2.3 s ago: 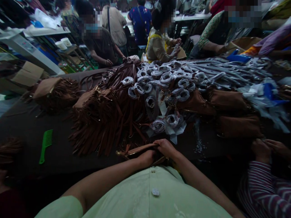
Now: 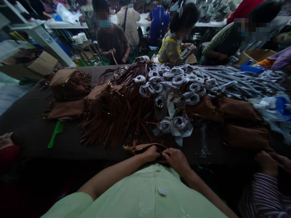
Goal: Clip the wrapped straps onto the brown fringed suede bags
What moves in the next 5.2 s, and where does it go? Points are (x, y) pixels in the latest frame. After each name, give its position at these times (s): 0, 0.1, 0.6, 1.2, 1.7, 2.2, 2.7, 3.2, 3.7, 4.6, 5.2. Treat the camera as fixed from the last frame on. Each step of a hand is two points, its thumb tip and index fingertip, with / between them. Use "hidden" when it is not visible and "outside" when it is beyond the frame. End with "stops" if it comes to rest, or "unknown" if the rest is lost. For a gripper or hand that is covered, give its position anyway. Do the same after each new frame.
brown fringed suede bag: (148, 150) (147, 150) (146, 150) (145, 150) (145, 150) (145, 151) (149, 151) (150, 152) (149, 154) (150, 155) (151, 156)
coiled strap in white wrapping: (165, 126) (165, 126) (165, 126) (165, 126) (165, 126) (165, 126) (165, 125) (159, 129) (156, 136) (148, 138) (146, 139)
left hand: (161, 157)/(165, 154) (160, 156)/(165, 155) (160, 156)/(164, 156) (161, 157)/(161, 155) (159, 153)/(160, 152) (159, 150)/(159, 150) (155, 119)/(154, 122) (156, 125)/(154, 126) (162, 137)/(162, 131) (160, 146)/(163, 145) (162, 148)/(161, 148)
right hand: (166, 152)/(165, 154) (164, 155)/(164, 157) (165, 156)/(167, 159) (162, 157)/(164, 159) (163, 154)/(162, 155) (162, 153)/(160, 153) (164, 152)/(162, 152) (164, 152)/(162, 152) (163, 151)/(162, 152) stops

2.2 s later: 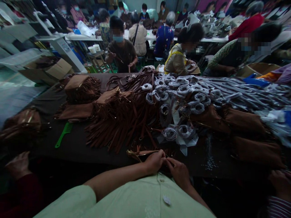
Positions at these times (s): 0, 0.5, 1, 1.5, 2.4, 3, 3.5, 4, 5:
brown fringed suede bag: (150, 157) (154, 158) (155, 160) (154, 161) (155, 162) (155, 164) (158, 164) (158, 163) (156, 167)
coiled strap in white wrapping: (170, 133) (170, 133) (164, 137) (160, 143) (152, 145) (151, 146) (151, 147) stops
left hand: (165, 157)/(164, 158) (161, 126)/(159, 129) (161, 132)/(160, 133) (167, 145)/(167, 138) (165, 154)/(168, 153) (167, 156)/(166, 155) (169, 150)/(167, 151) (169, 151)/(169, 151) (169, 158)/(169, 153)
right hand: (167, 161)/(165, 161) (169, 160)/(167, 160) (169, 160)/(167, 160) (169, 159)/(167, 161) (169, 157)/(167, 159) (168, 157)/(166, 160) (171, 157)/(172, 153) (175, 149)/(176, 147) (169, 157)/(168, 155)

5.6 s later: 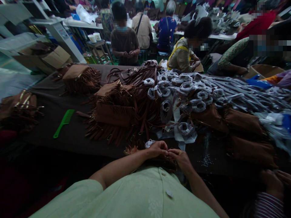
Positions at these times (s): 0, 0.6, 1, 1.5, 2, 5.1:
brown fringed suede bag: (156, 161) (153, 158) (154, 159) (154, 161) (149, 158) hidden
coiled strap in white wrapping: (150, 144) (152, 146) (156, 142) (167, 143) (154, 155) hidden
left hand: (169, 154)/(166, 149) (157, 141)/(152, 139) (155, 145)/(153, 141) (148, 156)/(150, 154) (151, 147)/(153, 146) (141, 150)/(139, 148)
right hand: (168, 153)/(167, 152) (166, 154)/(165, 154) (164, 148)/(164, 144) (171, 147)/(169, 143) (158, 160)/(157, 160) unknown

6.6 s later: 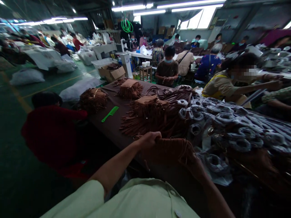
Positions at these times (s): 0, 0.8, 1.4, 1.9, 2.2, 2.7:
brown fringed suede bag: (167, 151) (165, 143) (178, 168) (181, 172) (184, 175) (183, 167)
left hand: (160, 142)/(161, 141) (170, 160)/(170, 154) (183, 166)/(183, 177) (160, 153)/(158, 161) (160, 155)/(158, 159) (162, 155)/(161, 160)
right hand: (181, 158)/(183, 147) (189, 160)/(182, 158) (191, 170)/(188, 174) (198, 180)/(194, 182) (202, 184)/(202, 187) (192, 185)/(186, 177)

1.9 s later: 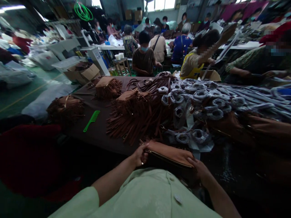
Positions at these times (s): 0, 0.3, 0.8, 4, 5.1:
brown fringed suede bag: (169, 156) (173, 158) (171, 151) (168, 147) (182, 145)
left hand: (150, 145)/(149, 153) (150, 146)/(148, 151) (152, 146)/(151, 151) (180, 161)/(181, 161) (190, 158)/(185, 158)
right hand: (186, 157)/(184, 159) (190, 159)/(191, 161) (182, 163)/(176, 158) (184, 157)/(178, 151) unknown

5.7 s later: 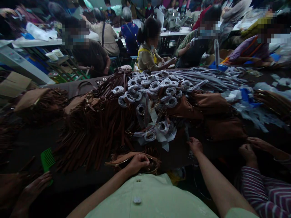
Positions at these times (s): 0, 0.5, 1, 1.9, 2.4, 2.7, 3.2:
brown fringed suede bag: (135, 162) (135, 162) (134, 163) (129, 165) (126, 165) (125, 166) (124, 164)
left hand: (152, 163)/(149, 164) (152, 163)/(150, 164) (152, 164)/(149, 165) (148, 171)/(148, 168) (145, 169)/(146, 169) (143, 163)/(144, 164) (141, 160)/(143, 160)
right hand: (188, 141)/(189, 138) (185, 134)/(186, 132) unknown

